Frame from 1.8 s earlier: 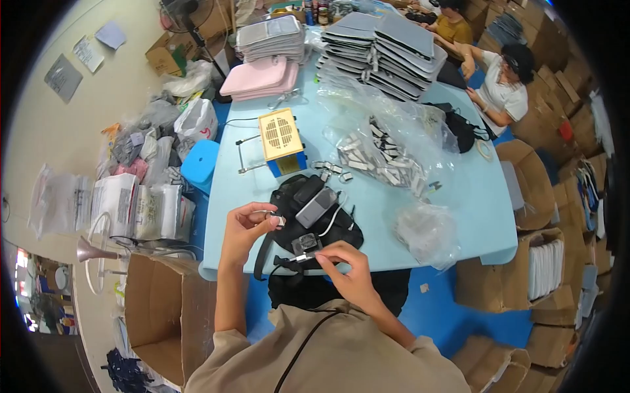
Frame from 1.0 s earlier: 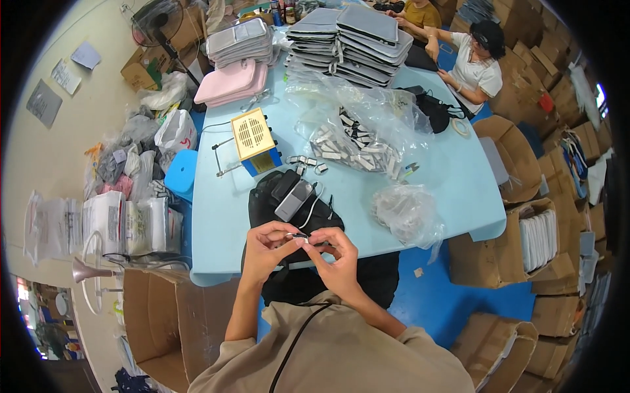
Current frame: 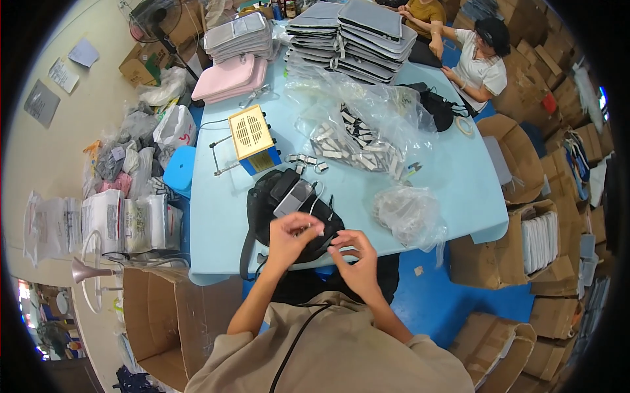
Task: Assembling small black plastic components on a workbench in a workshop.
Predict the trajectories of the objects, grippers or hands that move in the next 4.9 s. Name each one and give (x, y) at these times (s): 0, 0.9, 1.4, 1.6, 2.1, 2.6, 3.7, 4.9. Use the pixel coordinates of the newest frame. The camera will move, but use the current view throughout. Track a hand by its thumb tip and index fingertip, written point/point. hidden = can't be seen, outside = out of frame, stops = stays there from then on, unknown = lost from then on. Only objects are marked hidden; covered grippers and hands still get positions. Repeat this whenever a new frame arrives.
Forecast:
small metal ring: hidden hidden hidden hidden (404, 236) (408, 240) (339, 251) (335, 265)
left hand: (319, 229)/(317, 224) (333, 159)/(319, 147) (363, 122)/(369, 119) (354, 132)/(361, 131) (359, 134)/(360, 132) (356, 136)/(356, 134) (331, 260)/(333, 253) (337, 275)/(340, 260)
right hand: (331, 249)/(339, 235) (390, 220)/(389, 209) (394, 212)/(395, 202) (395, 211)/(392, 205) (408, 238)/(408, 237) (410, 248)/(410, 246) (339, 262)/(341, 248) (341, 264)/(337, 260)

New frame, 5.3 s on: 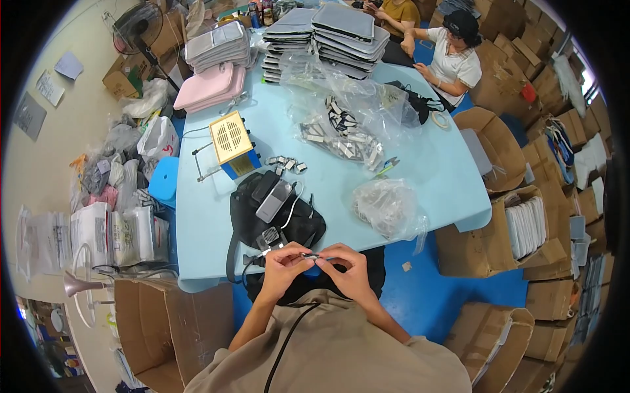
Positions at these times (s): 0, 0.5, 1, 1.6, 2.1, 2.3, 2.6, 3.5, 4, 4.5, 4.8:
short black and white strap: (310, 256) (310, 255) (312, 254) (300, 248) (192, 170) stops
left hand: (310, 262)/(309, 252) (314, 262)/(311, 252) (314, 261)/(313, 252) (299, 249)/(298, 241) (190, 168)/(187, 169) (194, 165)/(194, 165) (199, 166)/(197, 166) (197, 168)/(196, 167) (197, 167)/(196, 168) (198, 168)/(196, 167) (194, 169)/(191, 169)
right hand: (322, 261)/(319, 253) (320, 259)/(317, 248) (321, 260)/(320, 249) (317, 256)/(320, 245) (317, 251)/(316, 248) stops

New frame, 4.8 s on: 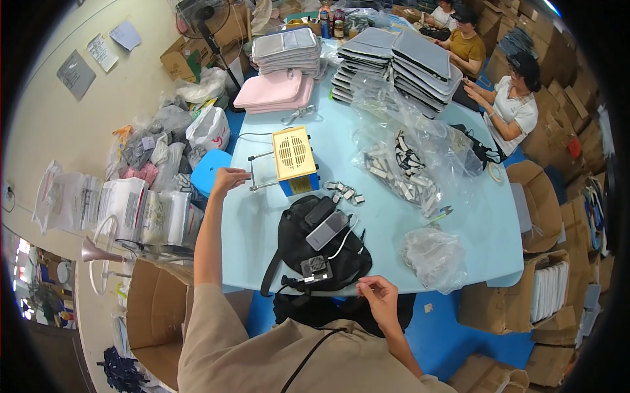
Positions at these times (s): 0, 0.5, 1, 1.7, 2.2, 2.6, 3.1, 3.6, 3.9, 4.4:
short black and white strap: (249, 175) (280, 225) (324, 272) (331, 275) (330, 274) (332, 275) (332, 280) (334, 284) (334, 290) (303, 279)
left hand: (248, 174)/(244, 172) (276, 227)/(274, 216) (316, 269)/(312, 258) (324, 275)/(319, 267) (326, 276)/(318, 257) (328, 276)/(321, 260) (329, 279)/(323, 267) (329, 282)/(315, 251) (329, 287)/(319, 253) (298, 271)/(300, 247)
right hand: (363, 284)/(361, 281) (339, 280)/(338, 275) (327, 279)/(330, 267) (332, 280)/(342, 263) (331, 282)/(341, 264) (335, 280)/(343, 266) (336, 284)/(346, 269) (338, 298)/(349, 270) (336, 296)/(337, 286) (405, 275)/(403, 273)

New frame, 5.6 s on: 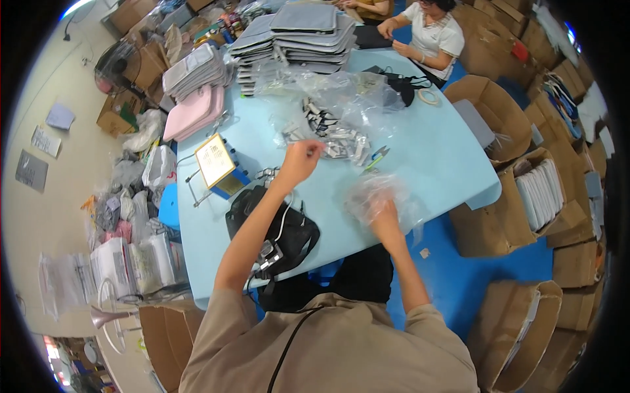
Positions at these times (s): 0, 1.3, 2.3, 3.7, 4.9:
short black and white strap: hidden (318, 145) (317, 259) (304, 267) (299, 265)
small metal ring: hidden (390, 221) (316, 258) hidden hidden
left hand: (319, 151)/(322, 148) (312, 149)/(312, 146) (311, 259)/(310, 253) (301, 269)/(299, 259) (300, 269)/(299, 261)
right hand: (371, 207)/(369, 192) (394, 227)/(391, 221) (321, 265)/(318, 255) (310, 273)/(306, 263) (308, 268)/(309, 263)

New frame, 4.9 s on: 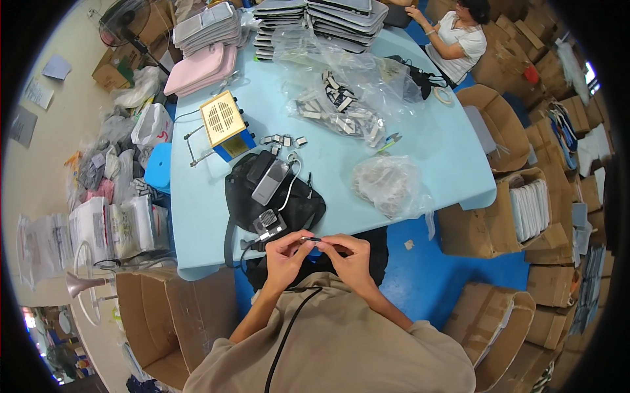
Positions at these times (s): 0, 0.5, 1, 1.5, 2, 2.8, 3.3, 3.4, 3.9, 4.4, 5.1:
short black and white strap: (311, 240) (213, 181) (191, 155) (196, 156) (195, 158) (191, 161) (204, 191) (222, 204) (265, 221) (275, 227) (280, 233)
left hand: (312, 244)/(312, 236) (215, 184)/(214, 179) (188, 155)/(188, 155) (192, 155)/(193, 156) (192, 156)/(193, 157) (188, 159)/(188, 159) (201, 192)/(199, 184) (219, 206)/(216, 195) (263, 225)/(259, 211) (278, 231)/(270, 218) (294, 236)/(287, 222)
right hand: (321, 244)/(322, 239) (324, 238)/(322, 237) (322, 227)/(320, 226) (322, 230)/(320, 228) (324, 229)/(321, 229) (326, 228)/(324, 226) (300, 230)/(297, 226) (285, 229)/(282, 224) (270, 232)/(275, 215) (281, 235)/(293, 213) (294, 237)/(303, 222)

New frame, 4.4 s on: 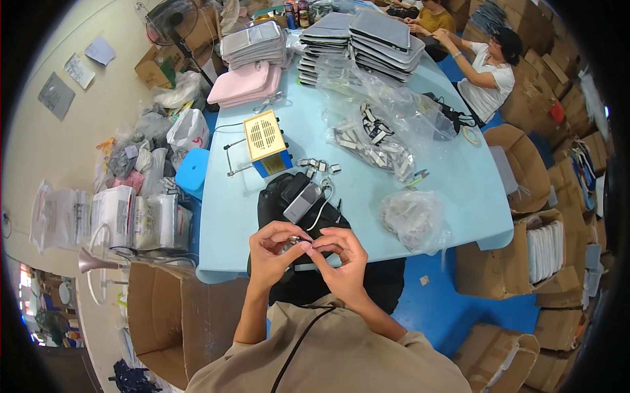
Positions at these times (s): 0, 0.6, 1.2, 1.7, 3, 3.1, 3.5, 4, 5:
short black and white strap: (303, 242) (306, 248) (316, 163) hidden hidden hidden hidden hidden hidden
small metal ring: hidden hidden hidden hidden (377, 254) (371, 255) (365, 254) stops
left hand: (306, 245)/(300, 233) (319, 252)/(314, 239) (324, 162)/(319, 154) (379, 140)/(379, 133) (361, 265)/(364, 260) (357, 265)/(360, 259) (350, 263)/(351, 259) (349, 268)/(356, 259) (358, 268)/(360, 252)
right hand: (308, 250)/(322, 231) (320, 253)/(329, 240) (418, 227)/(421, 224) (399, 222)/(400, 211) (380, 264)/(385, 258) (375, 265)/(380, 258) (369, 261)/(371, 256) (370, 258)/(372, 254) (364, 262)/(367, 253)

